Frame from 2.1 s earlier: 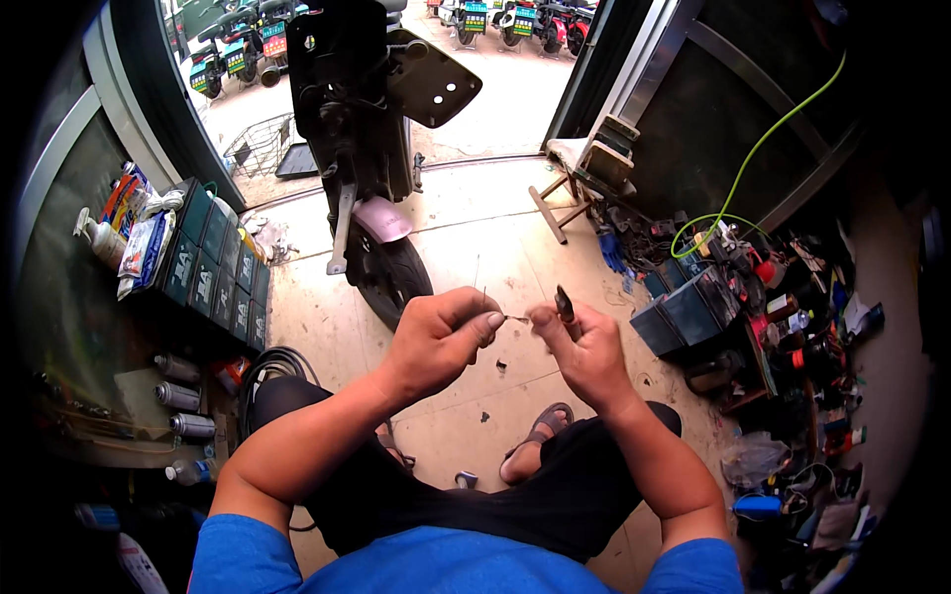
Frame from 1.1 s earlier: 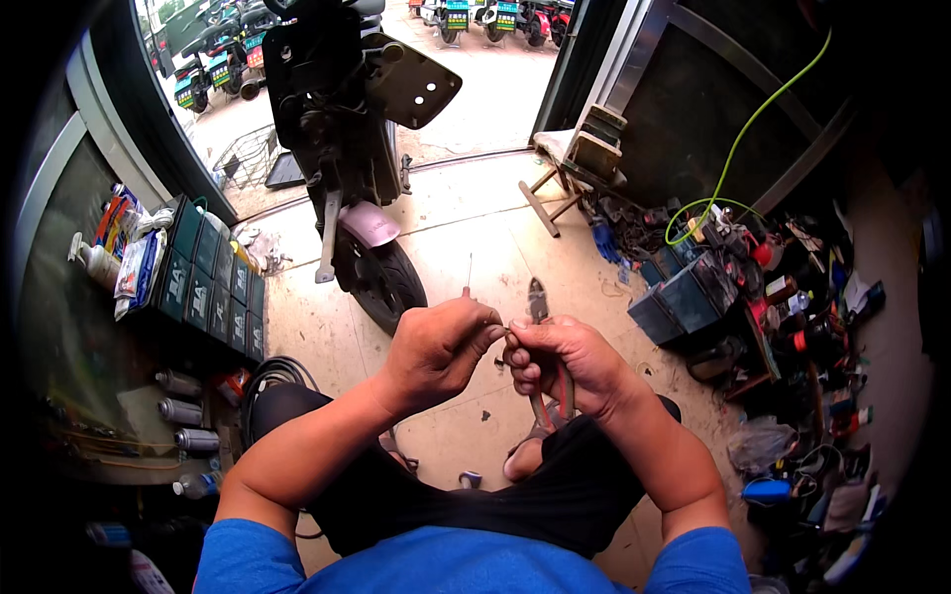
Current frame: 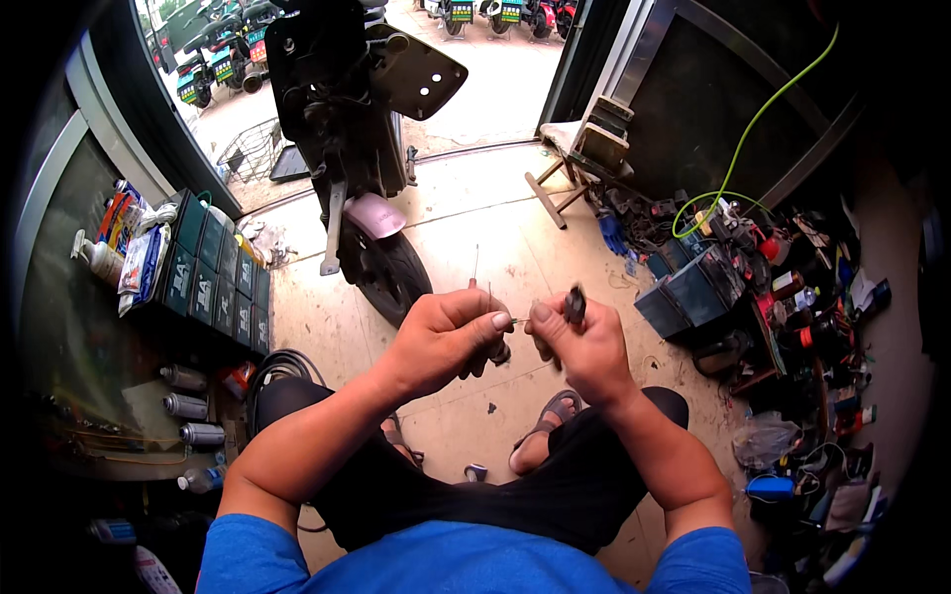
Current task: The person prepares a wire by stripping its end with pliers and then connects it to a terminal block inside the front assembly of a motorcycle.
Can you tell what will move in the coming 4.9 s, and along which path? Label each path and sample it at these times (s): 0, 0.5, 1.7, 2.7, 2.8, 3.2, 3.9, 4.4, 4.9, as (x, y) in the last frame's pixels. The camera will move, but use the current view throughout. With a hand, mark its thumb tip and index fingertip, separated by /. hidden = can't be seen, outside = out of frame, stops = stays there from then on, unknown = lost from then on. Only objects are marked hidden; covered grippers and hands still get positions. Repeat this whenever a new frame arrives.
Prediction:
red-handled cutting pliers: (574, 312) (565, 326) (541, 365) (481, 344) (470, 348) (456, 351) stops
ignition switch with keys and wire: (492, 343) (494, 344) (471, 319) (299, 244) (292, 243) (270, 258) (248, 199) (237, 194) (268, 192)
black plastic switch cap: hidden hidden (457, 360) (303, 332) (301, 331) (277, 328) (257, 220) (249, 238) (280, 240)
left hand: (505, 312)/(505, 330) (502, 310)/(507, 328) (460, 268)/(483, 274) (276, 236)/(309, 245) (272, 233)/(303, 244) (266, 248)/(285, 248) (230, 198)/(249, 190) (220, 189)/(241, 179) (237, 171)/(268, 158)
right hand: (534, 315)/(537, 327) (522, 318)/(528, 315) (504, 343)/(488, 333) (444, 338)/(459, 333) (446, 346)/(458, 340) (448, 405)/(457, 400) (411, 478)/(435, 483) (349, 403)/(363, 399) (281, 251)/(288, 251)

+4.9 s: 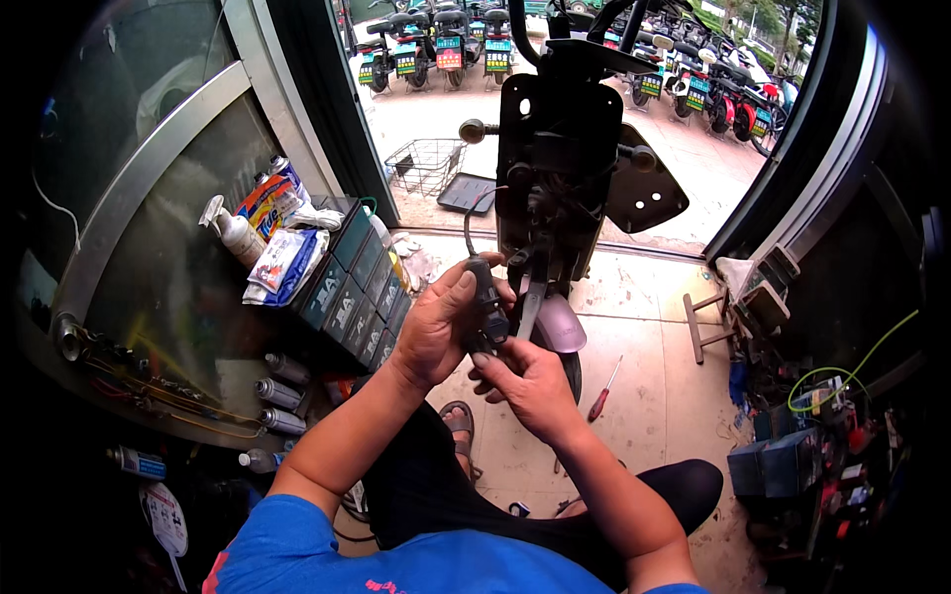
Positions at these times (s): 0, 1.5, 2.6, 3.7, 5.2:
ignition switch with keys and wire: (483, 294) (420, 175) (477, 216) (462, 85) (486, 104)
black plastic switch cap: (475, 343) (553, 441) stops
left hand: (459, 267)/(491, 253) (403, 158)/(412, 162) (467, 200)/(488, 192) (463, 74)/(465, 82) (507, 96)/(508, 98)
right hand: (479, 364)/(478, 354) (546, 362)/(540, 339) (531, 276)/(527, 260) (586, 350)/(586, 334) (565, 158)/(579, 136)

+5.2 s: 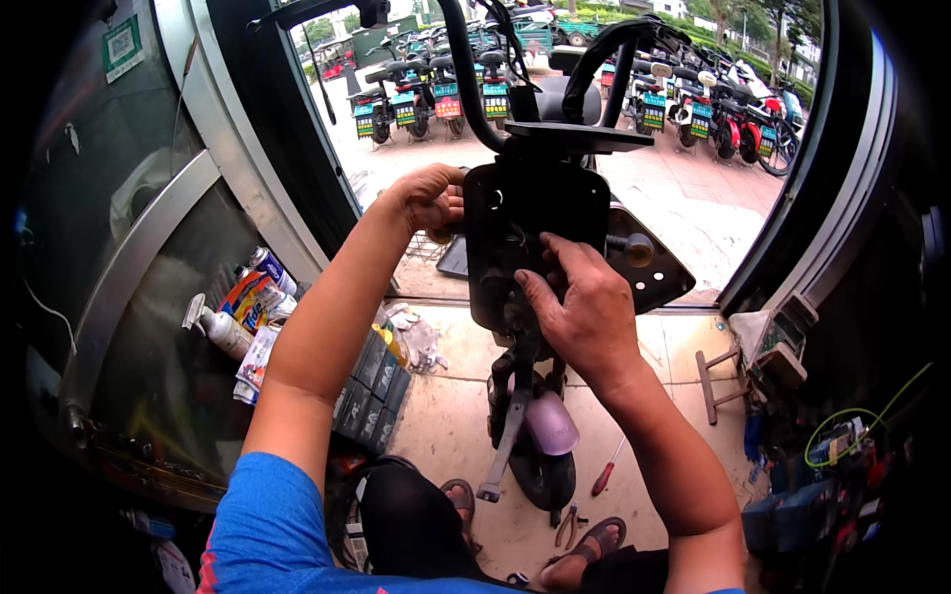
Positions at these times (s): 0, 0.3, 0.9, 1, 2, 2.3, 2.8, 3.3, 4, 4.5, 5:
ignition switch with keys and wire: (458, 190) (465, 182) (475, 188) (476, 188) (488, 191) (487, 187) (512, 210) stops
left hand: (480, 178)/(482, 179) (477, 181)/(481, 180) (470, 183)/(480, 177) (471, 184)/(480, 176) (481, 184)/(492, 177) (485, 177)/(494, 174) (480, 180)/(494, 174) (479, 178)/(492, 173) (474, 185)/(486, 177) (467, 185)/(466, 171) (497, 219)/(497, 194)
right hand: (534, 277)/(553, 242) (510, 247)/(526, 218) (542, 237)/(529, 219) (542, 235)/(530, 216) (531, 230)/(531, 217) (526, 233)/(527, 222) (527, 225)/(531, 218) (525, 227)/(530, 220) (535, 220)/(539, 215) (533, 226)/(536, 219) (531, 222)/(535, 224)

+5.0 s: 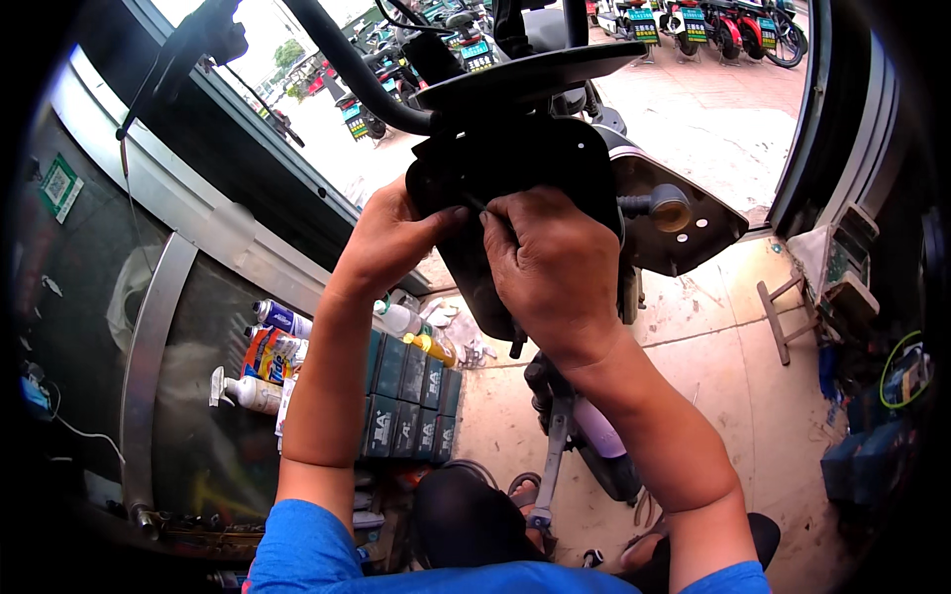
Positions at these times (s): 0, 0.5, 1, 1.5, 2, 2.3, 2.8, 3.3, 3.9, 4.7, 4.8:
left hand: (465, 216)/(461, 183) (459, 216)/(458, 205) (462, 220)/(459, 190) (459, 208)/(457, 184) (455, 216)/(454, 184) (452, 213)/(455, 184) (448, 209)/(455, 186) (453, 209)/(462, 185) (462, 208)/(463, 189) stops
right hand: (497, 217)/(504, 218) (499, 209)/(506, 209) (510, 241)/(516, 236) (516, 241)/(520, 223) (517, 238)/(513, 221) (511, 241)/(509, 223) (512, 238)/(511, 223) (507, 230)/(517, 219) stops

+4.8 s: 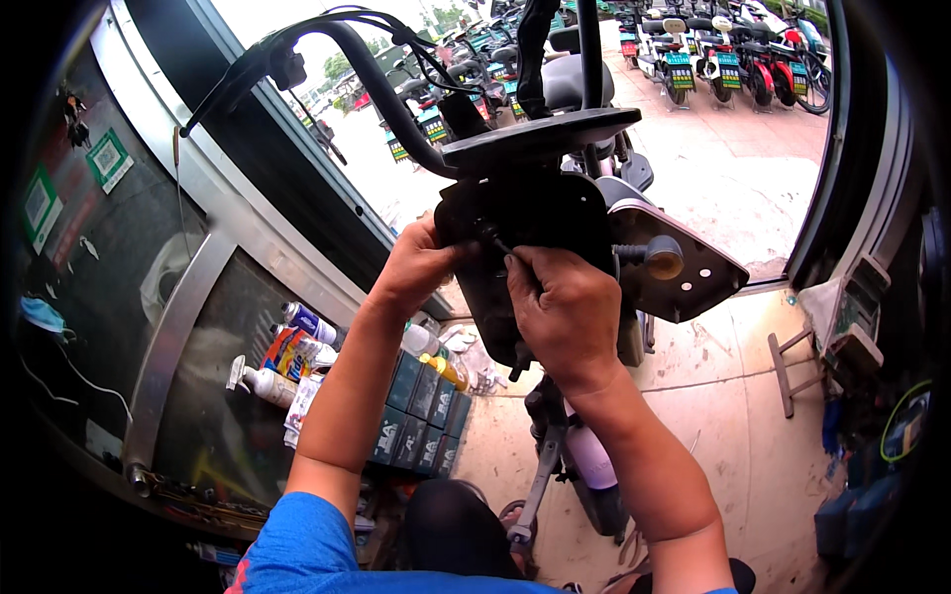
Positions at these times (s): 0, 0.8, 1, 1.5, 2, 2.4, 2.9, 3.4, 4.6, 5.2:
left hand: (478, 250)/(483, 229) (479, 242)/(478, 233) (479, 242)/(479, 234) (481, 241)/(482, 230) (439, 246)/(429, 221) (429, 296)/(427, 283) (449, 292)/(449, 282) (450, 291)/(447, 278) (498, 235)/(504, 219) (497, 232)/(502, 215)
right hand: (517, 264)/(522, 255) (518, 261)/(522, 256) (518, 259)/(522, 253) (533, 258)/(537, 254) (522, 251)/(530, 233) (506, 249)/(502, 217) (512, 236)/(507, 212) (517, 240)/(513, 211) (504, 238)/(513, 229) (515, 240)/(517, 217)

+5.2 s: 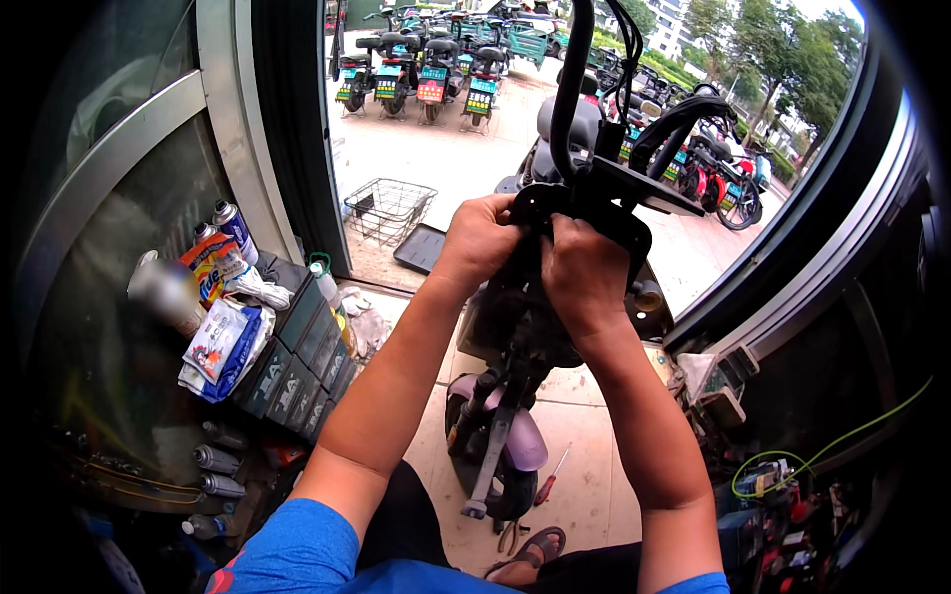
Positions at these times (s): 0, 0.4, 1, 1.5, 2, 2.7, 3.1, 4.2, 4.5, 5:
left hand: (533, 226)/(538, 213) (532, 231)/(538, 214) (525, 228)/(528, 208) (516, 226)/(520, 207) (512, 226)/(515, 206) (513, 225)/(515, 213) (511, 222)/(513, 210) (525, 229)/(533, 212) stops
right hand: (550, 240)/(557, 222) (558, 245)/(563, 227) (562, 266)/(566, 258) (561, 268)/(564, 263) (565, 265)/(566, 267) (564, 261)/(565, 264) (566, 261)/(566, 265) (560, 239)/(564, 216) (560, 232)/(560, 228) (562, 233)/(559, 229)

